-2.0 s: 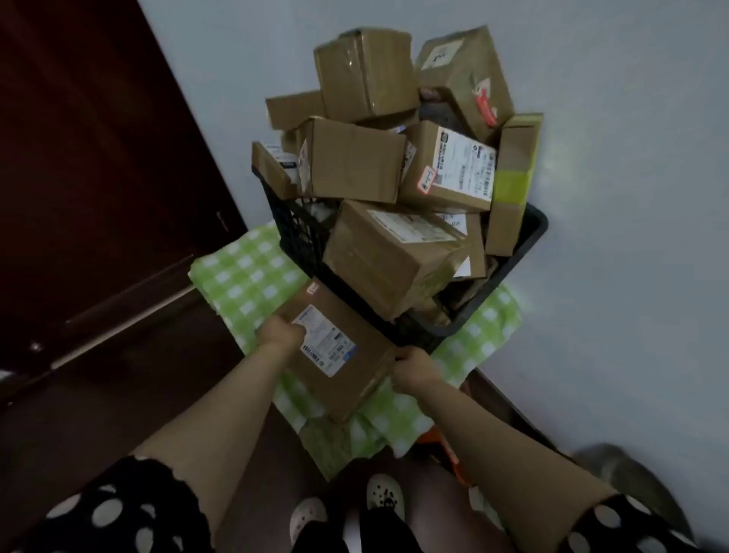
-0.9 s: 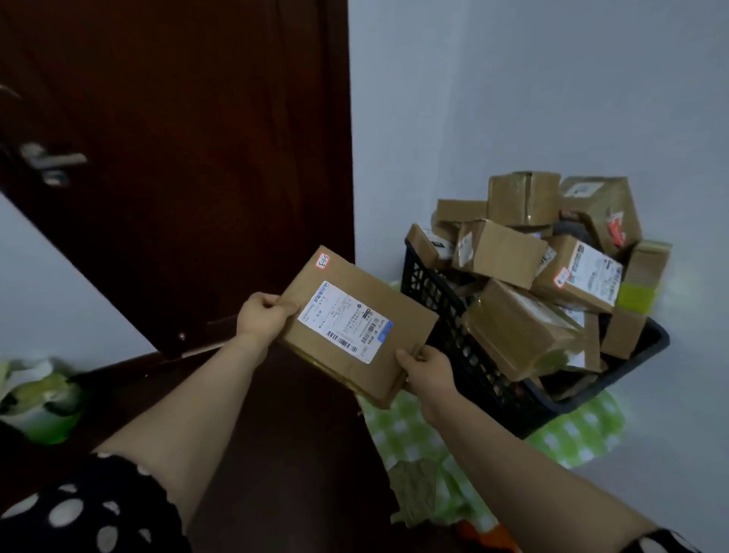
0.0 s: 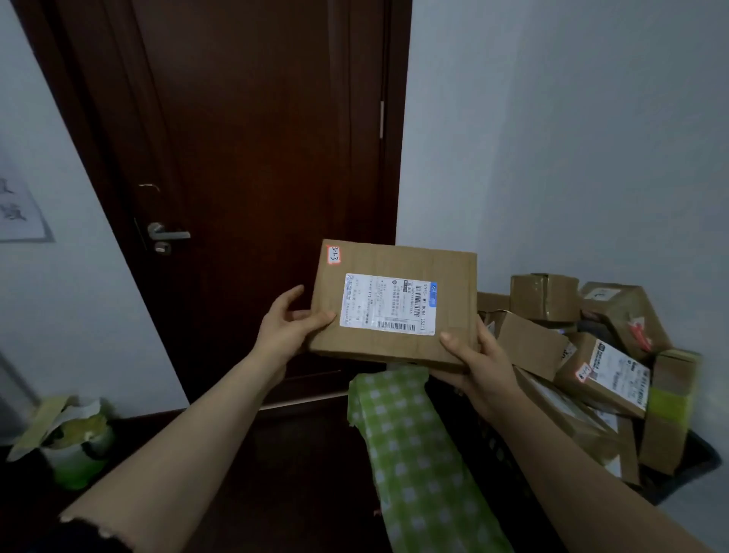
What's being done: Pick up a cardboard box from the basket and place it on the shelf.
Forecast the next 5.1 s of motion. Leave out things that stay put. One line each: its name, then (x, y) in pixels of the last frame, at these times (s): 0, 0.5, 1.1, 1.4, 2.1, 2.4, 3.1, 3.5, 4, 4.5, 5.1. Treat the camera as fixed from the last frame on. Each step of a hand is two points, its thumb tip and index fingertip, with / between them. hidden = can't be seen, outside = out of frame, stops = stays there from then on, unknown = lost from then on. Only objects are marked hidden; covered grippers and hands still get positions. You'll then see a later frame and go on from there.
wide cardboard box with white and blue label: (394, 304) (379, 281) (299, 229) (159, 266) hidden hidden hidden hidden hidden hidden hidden
left hand: (334, 312)/(305, 287) (272, 219)/(301, 257) (191, 271)/(217, 275) (18, 342)/(55, 340) unknown
right hand: (441, 337)/(456, 308) (447, 292)/(443, 261) (331, 286)/(322, 250) (214, 307)/(214, 262) unknown

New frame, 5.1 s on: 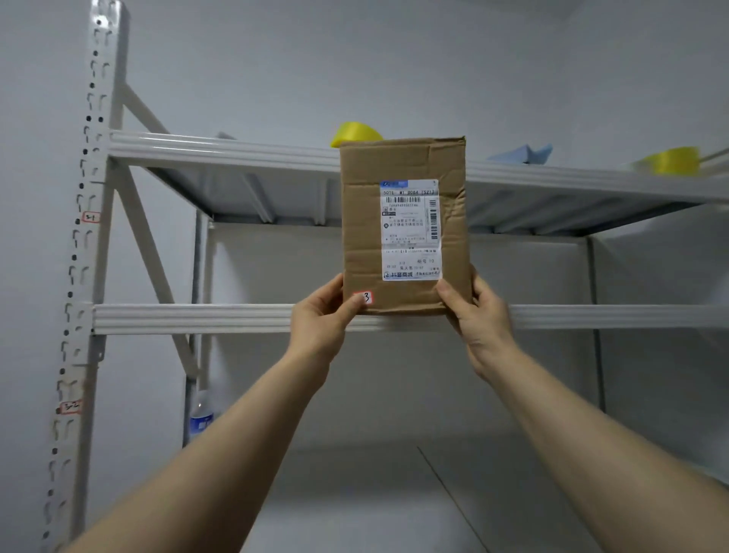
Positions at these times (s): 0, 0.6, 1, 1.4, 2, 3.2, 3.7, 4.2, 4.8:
wide cardboard box with white and blue label: (406, 226) (407, 239) (382, 248) (376, 249) (373, 248) (371, 250) hidden hidden hidden
left hand: (367, 298)/(359, 268) (372, 291)/(373, 277) (355, 285)/(350, 278) (349, 288)/(346, 282) (340, 292)/(335, 303) (418, 326)/(415, 293) outside unknown
right hand: (435, 285)/(445, 262) (422, 283)/(428, 271) (402, 284)/(408, 273) (397, 284)/(405, 272) (397, 287)/(406, 271) (434, 315)/(465, 284) outside unknown

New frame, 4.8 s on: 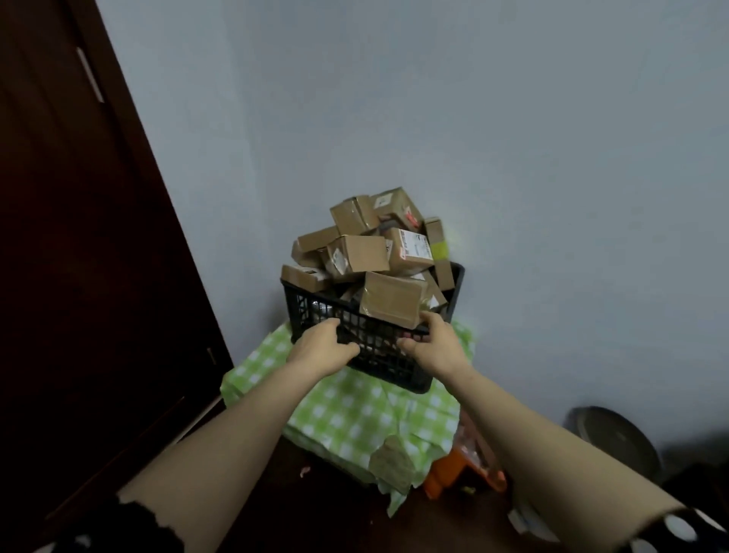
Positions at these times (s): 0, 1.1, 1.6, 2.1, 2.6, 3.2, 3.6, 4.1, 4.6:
thick cardboard box with clear tape: (394, 298) (399, 297) (441, 297) (459, 299) (459, 302) (502, 291) (502, 274) (431, 251) (289, 280)
small oblong cardboard box with white label: (355, 255) (368, 250) (365, 267) (367, 288) (372, 291) (446, 280) (455, 282) (463, 278) (472, 272)
small cardboard box with barcode label and red sticker: (408, 250) (408, 250) (408, 250) (408, 250) (408, 250) (408, 250) (419, 259) (429, 256) (444, 252)
left hand: (359, 342)/(336, 315) (368, 258)/(337, 249) (356, 275)/(329, 279) (359, 287)/(337, 296) (375, 304)/(329, 292) (442, 297)/(409, 280) (443, 261)/(432, 268) (437, 250)/(421, 259) (312, 296)/(295, 280)
right hand: (392, 341)/(417, 315) (410, 276)/(409, 303) (451, 271)/(453, 299) (475, 282)/(478, 297) (478, 286)/(477, 300) (527, 286)/(519, 293) (530, 277)/(521, 278) (474, 255)/(454, 242) (356, 284)/(325, 245)

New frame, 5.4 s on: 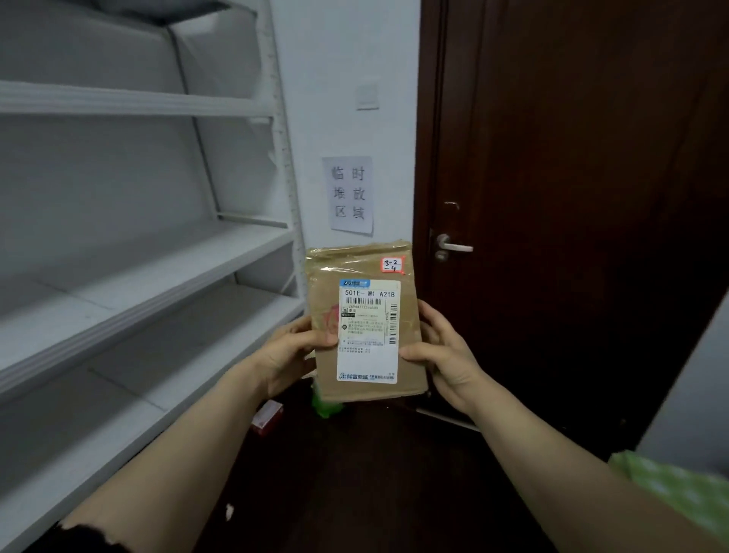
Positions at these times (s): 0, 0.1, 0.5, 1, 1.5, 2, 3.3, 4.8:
thick cardboard box with clear tape: (366, 322) (329, 323) (240, 331) (177, 336) (134, 345) outside outside outside
left hand: (340, 346)/(346, 321) (303, 349)/(312, 324) (212, 365)/(223, 335) (143, 376)/(154, 342) (102, 388)/(106, 354) outside outside outside
right hand: (395, 356)/(408, 303) (361, 354)/(370, 301) (277, 358)/(278, 305) (223, 358)/(214, 306) (185, 362)/(176, 311) (49, 394)/(38, 397) outside outside/(5, 325)

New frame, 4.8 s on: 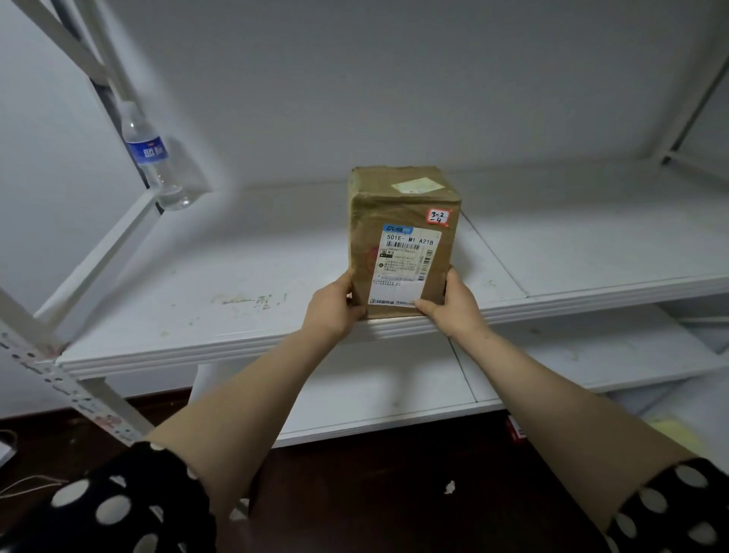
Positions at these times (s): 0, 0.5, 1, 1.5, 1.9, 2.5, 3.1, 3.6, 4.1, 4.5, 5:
left hand: (361, 311)/(364, 281) (362, 303)/(360, 292) (353, 313)/(337, 284) (511, 472)/(513, 411) outside unknown
right hand: (415, 301)/(433, 264) (418, 295)/(432, 263) (428, 307)/(460, 269) (567, 489)/(608, 450) unknown

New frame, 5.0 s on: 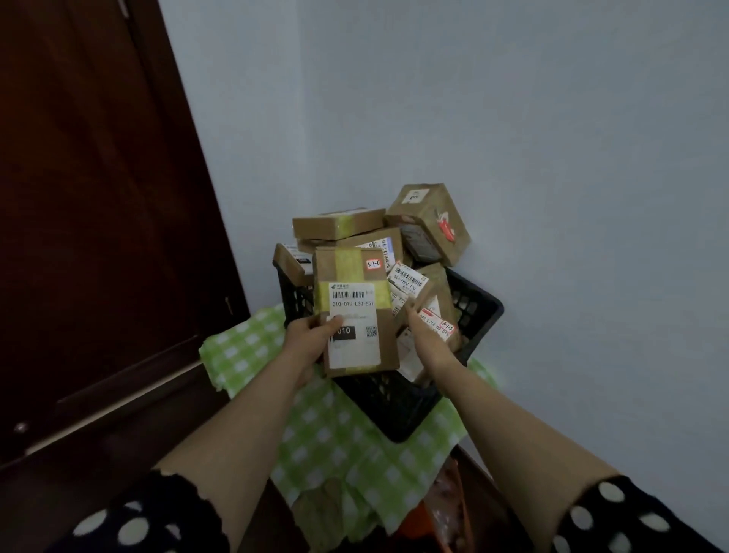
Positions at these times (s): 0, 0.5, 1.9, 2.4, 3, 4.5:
flat cardboard box with yellow tape: (355, 310) (340, 311) (251, 267) (10, 317) hidden hidden
small cardboard box with barcode label and red sticker: (404, 291) (403, 293) (390, 303) (390, 303) hidden hidden
left hand: (341, 321)/(339, 320) (330, 321)/(322, 316) (222, 300)/(228, 279) outside unknown
right hand: (408, 296)/(400, 302) (401, 290)/(390, 300) (291, 284)/(299, 247) (60, 327)/(77, 266) unknown

